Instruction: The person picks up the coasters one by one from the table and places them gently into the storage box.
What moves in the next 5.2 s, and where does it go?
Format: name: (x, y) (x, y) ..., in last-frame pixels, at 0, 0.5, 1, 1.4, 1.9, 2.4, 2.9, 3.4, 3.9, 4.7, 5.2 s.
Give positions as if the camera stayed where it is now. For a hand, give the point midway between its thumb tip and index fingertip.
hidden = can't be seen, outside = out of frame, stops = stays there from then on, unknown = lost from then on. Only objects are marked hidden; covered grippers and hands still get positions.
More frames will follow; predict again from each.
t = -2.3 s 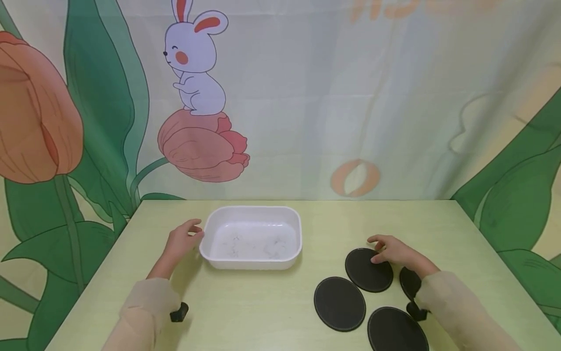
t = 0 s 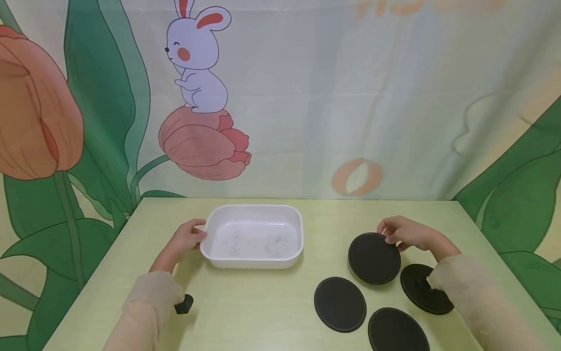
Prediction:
round black coaster: (374, 258) (333, 232) (296, 222) (273, 223) (250, 228) (243, 235) (244, 239) stops
right hand: (374, 233) (343, 215) (312, 209) (291, 210) (269, 217) (262, 223) (264, 228) (270, 224) (284, 231) (320, 252) (330, 263)

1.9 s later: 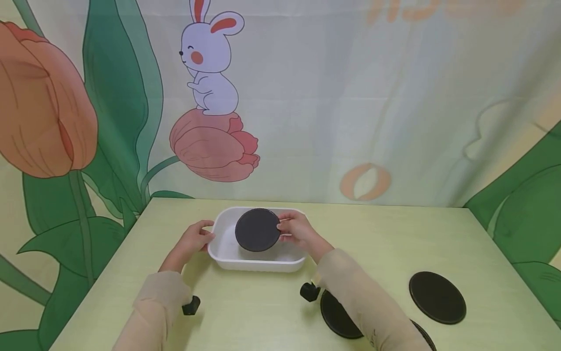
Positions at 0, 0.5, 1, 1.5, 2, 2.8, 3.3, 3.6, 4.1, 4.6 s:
round black coaster: (258, 230) (250, 237) (251, 241) stops
right hand: (277, 219) (269, 226) (271, 230) (277, 226) (292, 234) (327, 257) (337, 268) (338, 274) (338, 280) (340, 280)

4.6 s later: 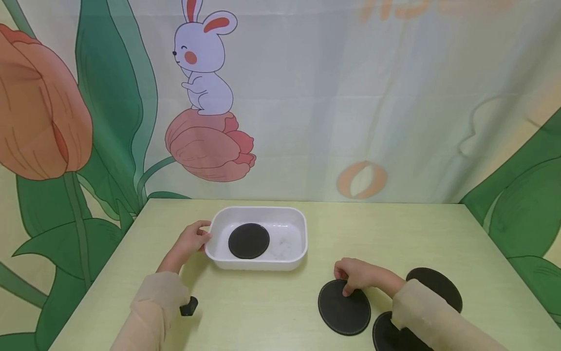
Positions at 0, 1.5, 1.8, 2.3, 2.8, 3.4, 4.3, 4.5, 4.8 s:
round black coaster: (345, 307) (349, 309) (330, 295) (295, 263) (272, 241) (253, 233) (249, 238) stops
right hand: (337, 278) (346, 272) (333, 263) (308, 241) (289, 226) (273, 223) (266, 227) (267, 228) (268, 231)

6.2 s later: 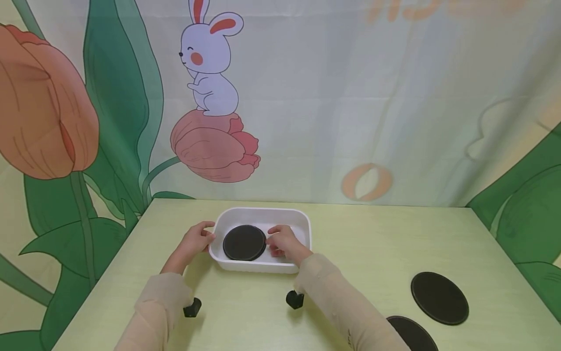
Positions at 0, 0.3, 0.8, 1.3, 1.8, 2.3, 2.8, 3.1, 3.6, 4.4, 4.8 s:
right hand: (269, 233) (265, 233) (266, 234) (276, 233) (292, 239) (319, 244) (349, 258) (363, 266) (377, 287) (385, 309) (389, 311)

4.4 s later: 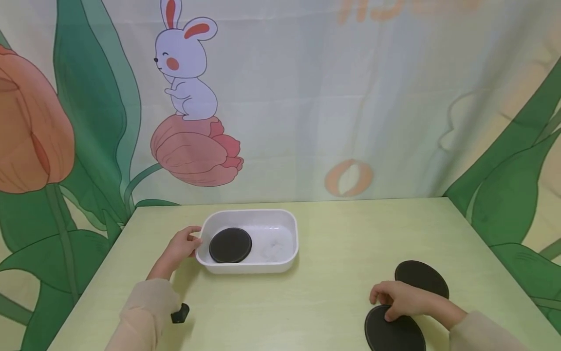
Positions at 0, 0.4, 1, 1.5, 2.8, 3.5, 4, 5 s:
round black coaster: (394, 333) (395, 334) (395, 335) (397, 334) (323, 280) (278, 244) (253, 237) (230, 240)
right hand: (371, 300) (374, 301) (375, 300) (380, 296) (334, 253) (296, 228) (274, 224) (249, 229)

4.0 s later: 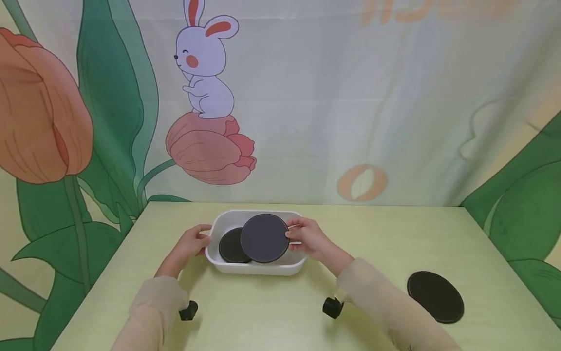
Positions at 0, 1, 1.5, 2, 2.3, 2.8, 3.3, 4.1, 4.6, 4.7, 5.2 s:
round black coaster: (265, 238) (240, 240) stops
right hand: (285, 226) (259, 229) (258, 233) (264, 235) (266, 235) (271, 232) (290, 232) (352, 227) (381, 232) (385, 235) (404, 248)

